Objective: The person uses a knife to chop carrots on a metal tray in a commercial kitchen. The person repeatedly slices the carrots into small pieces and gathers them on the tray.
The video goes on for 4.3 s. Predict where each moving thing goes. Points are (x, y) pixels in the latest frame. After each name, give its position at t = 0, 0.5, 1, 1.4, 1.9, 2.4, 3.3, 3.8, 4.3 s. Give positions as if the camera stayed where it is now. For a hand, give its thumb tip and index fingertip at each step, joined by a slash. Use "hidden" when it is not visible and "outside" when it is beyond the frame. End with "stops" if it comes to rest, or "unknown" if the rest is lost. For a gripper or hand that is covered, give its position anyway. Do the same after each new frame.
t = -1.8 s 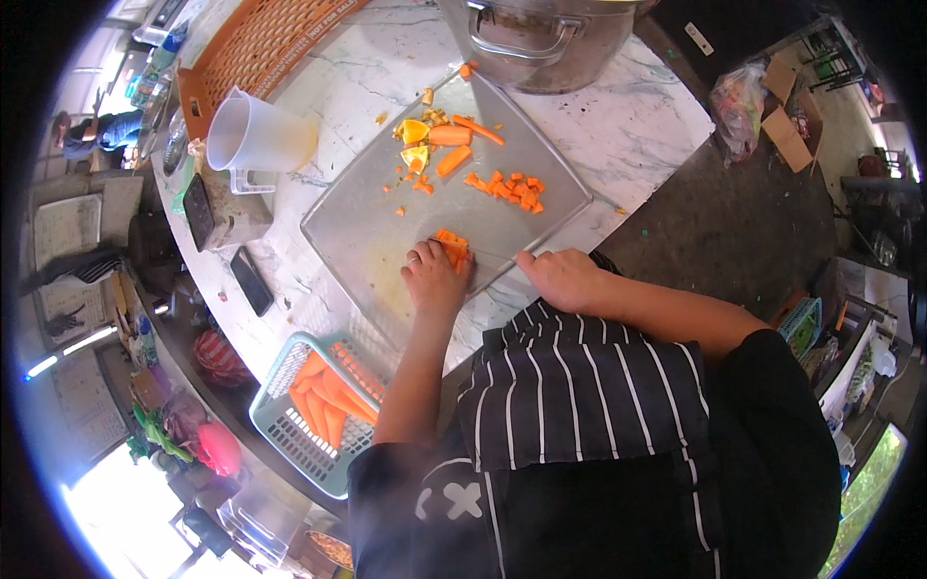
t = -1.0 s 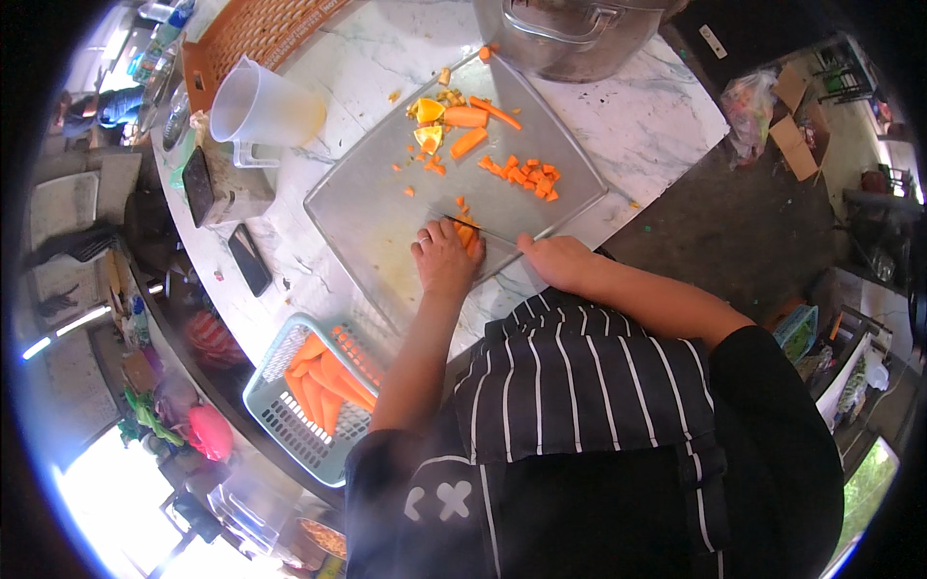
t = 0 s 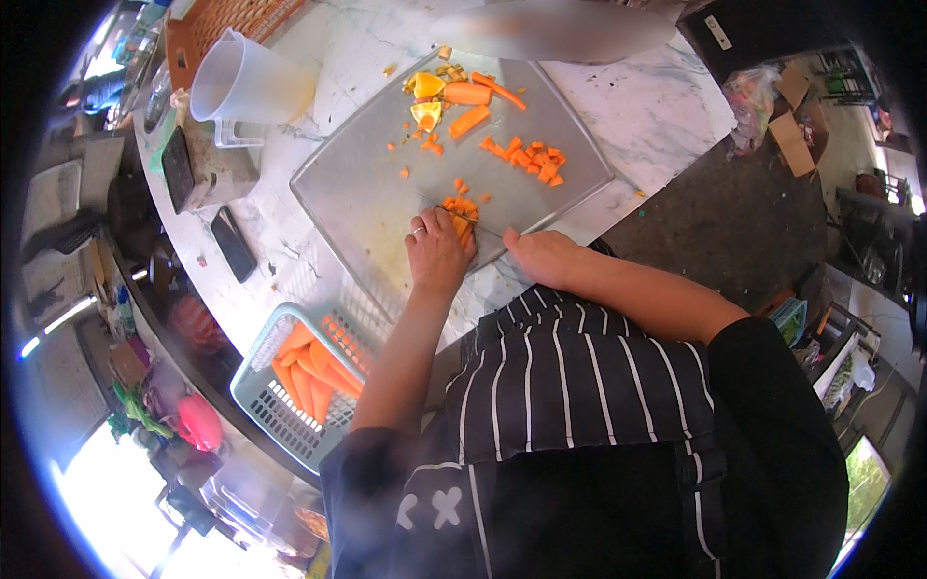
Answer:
black kitchen knife: (490, 233) (496, 228) (518, 252) (516, 258) (491, 238) (489, 236) (489, 221) (501, 248) (486, 241)
right hand: (520, 254)/(522, 245) (540, 253)/(538, 243) (541, 269)/(544, 256) (548, 278)/(551, 270) (528, 264)/(530, 255) (529, 265)/(526, 251) (525, 251)/(525, 239) (540, 278)/(532, 263) (517, 269)/(516, 259)

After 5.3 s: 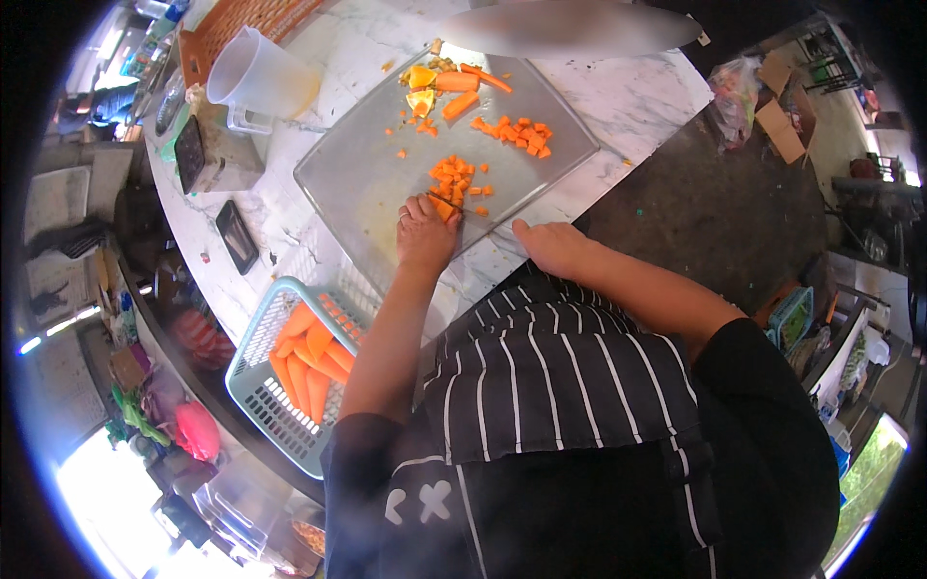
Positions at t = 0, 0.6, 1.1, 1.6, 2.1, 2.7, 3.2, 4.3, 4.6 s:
black kitchen knife: (492, 221) (477, 220) (476, 223) (471, 224) (475, 226) (470, 220) (466, 226) (472, 215) (463, 228)
left hand: (458, 216)/(423, 201) (463, 227)/(422, 200) (463, 226)/(422, 208) (462, 228)/(428, 211) (462, 228)/(429, 210) (456, 226)/(414, 205) (452, 227)/(418, 213) (447, 228)/(418, 210) (448, 235)/(409, 217)
right hand: (530, 245)/(528, 234) (503, 241)/(503, 224) (516, 250)/(509, 234) (504, 246)/(500, 233) (505, 251)/(505, 242) (518, 251)/(507, 235) (500, 248)/(498, 237) (508, 238)/(502, 226) (511, 256)/(501, 238)

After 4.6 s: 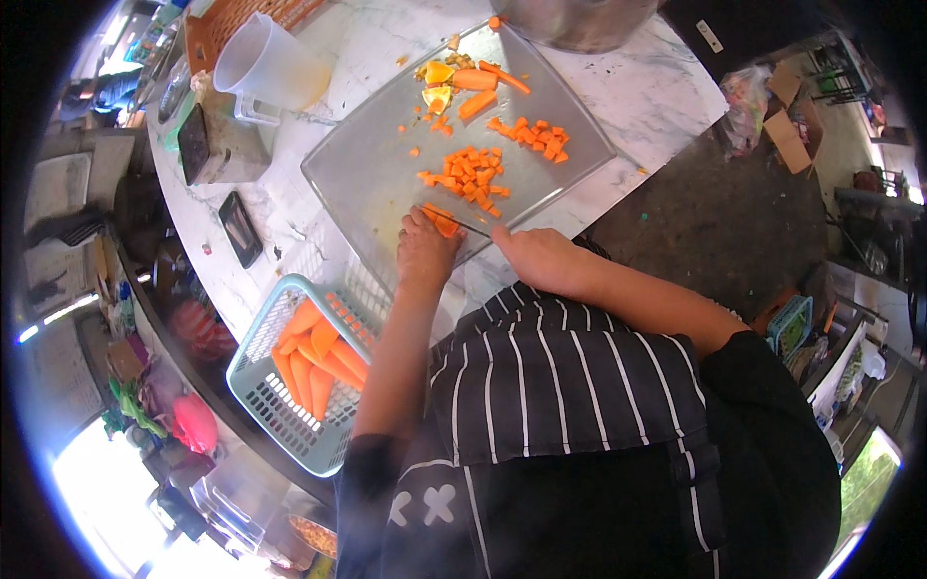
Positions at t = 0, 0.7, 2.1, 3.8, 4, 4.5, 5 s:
black kitchen knife: (475, 230) (460, 231) (469, 235) (483, 249) (486, 255) (487, 240) (573, 213)
left hand: (458, 236)/(419, 216) (456, 235)/(427, 220) (434, 223)/(426, 222) (443, 244)/(430, 257) (443, 244)/(436, 251) (428, 234)/(417, 227) (489, 245)/(473, 219)
right hand: (523, 260)/(513, 242) (485, 249)/(486, 241) (504, 256)/(505, 250) (534, 271)/(525, 258) (520, 273)/(520, 265) (521, 254)/(519, 244) (598, 239)/(605, 234)

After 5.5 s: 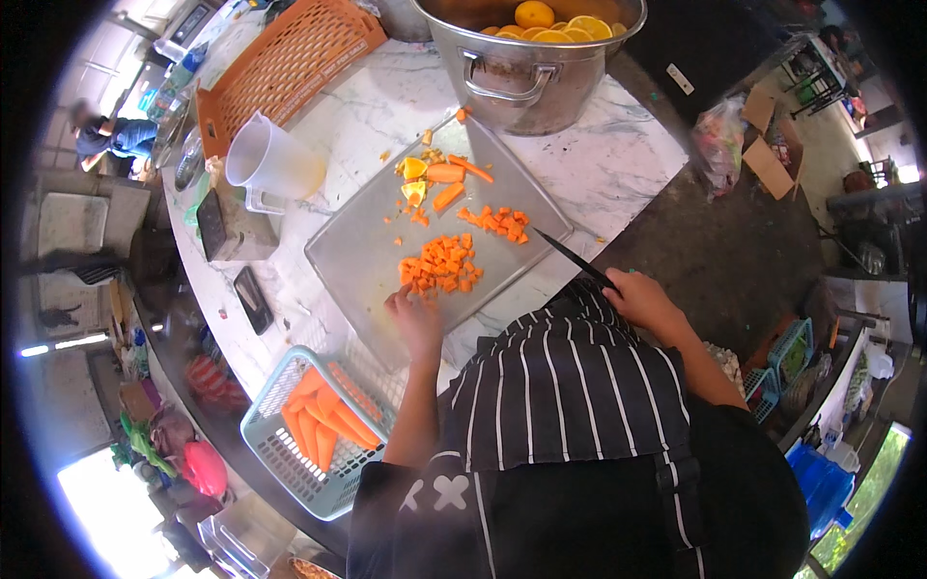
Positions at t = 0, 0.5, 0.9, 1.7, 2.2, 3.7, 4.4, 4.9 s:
black kitchen knife: (582, 263) (569, 270) (560, 264) (564, 276) (564, 280) (570, 272) (571, 272) (581, 272)
left hand: (427, 300)/(409, 285) (438, 283)/(427, 270) (462, 285)/(456, 278) (449, 290)/(447, 274) (447, 286)/(445, 277) (385, 302)/(388, 293) (406, 294)/(400, 272) (485, 272)/(446, 235)
right hand: (606, 293)/(611, 286) (596, 294)/(594, 287) (582, 294)/(583, 285) (584, 308)/(586, 300) (583, 311)/(585, 303) (599, 300)/(603, 293) (600, 299)/(605, 291) (604, 296)/(611, 290)

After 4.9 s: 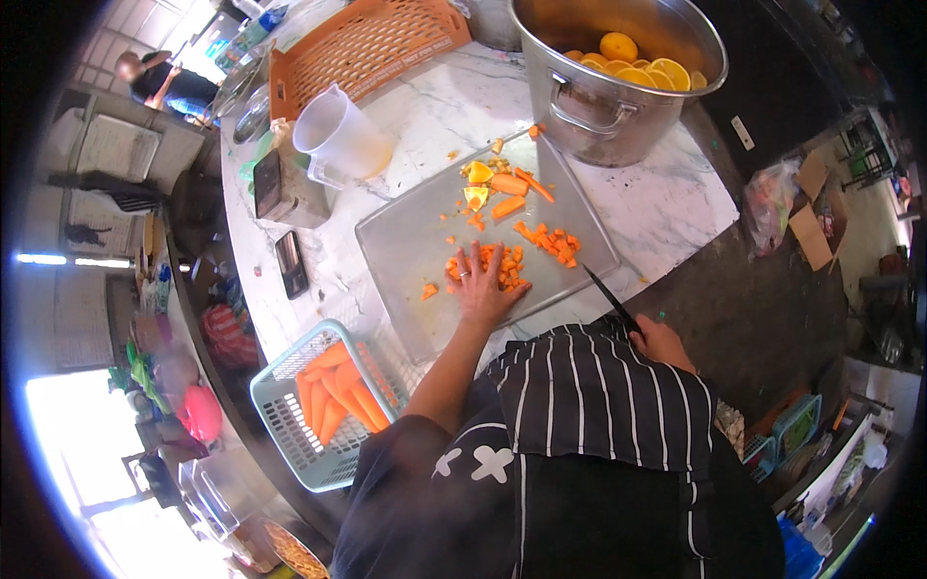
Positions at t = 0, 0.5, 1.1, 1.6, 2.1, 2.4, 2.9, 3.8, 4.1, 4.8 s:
black kitchen knife: (617, 305) (636, 252) (611, 208) stops
left hand: (526, 287)/(497, 244) (501, 280)/(503, 254) (476, 296)/(478, 279) (480, 306)/(482, 293) (484, 311)/(486, 300) (483, 313)/(486, 302) (483, 313)/(485, 302) (482, 310)/(483, 302) stops
right hand: (634, 334)/(642, 329) (653, 280)/(657, 267) (632, 237)/(632, 216) stops

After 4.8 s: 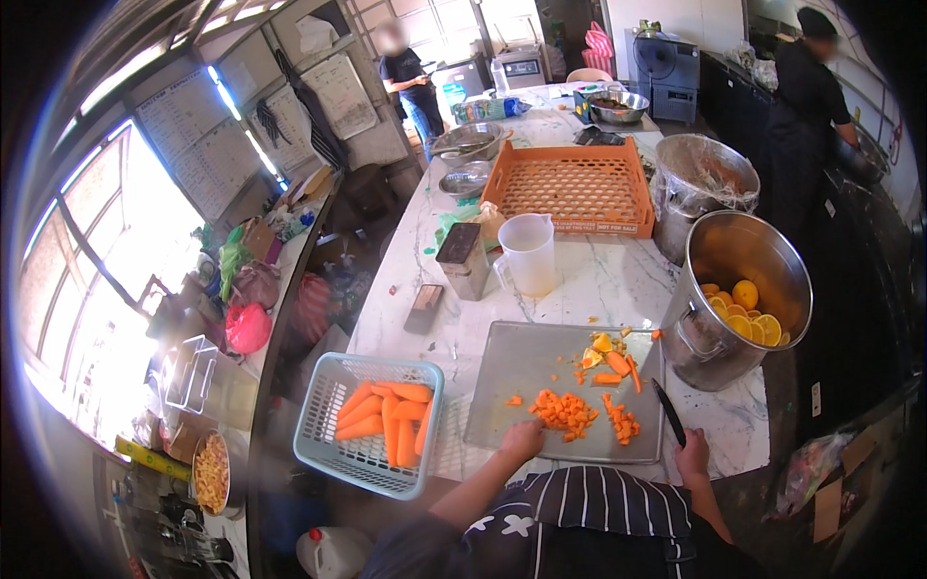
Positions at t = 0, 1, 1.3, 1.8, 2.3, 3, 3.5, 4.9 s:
left hand: (540, 434)/(540, 429) (541, 434)/(542, 428) (540, 435)/(542, 429) (541, 434)/(541, 429) (541, 434)/(540, 429) (534, 433)/(531, 426) (547, 402)/(552, 383) (580, 425)/(569, 392)

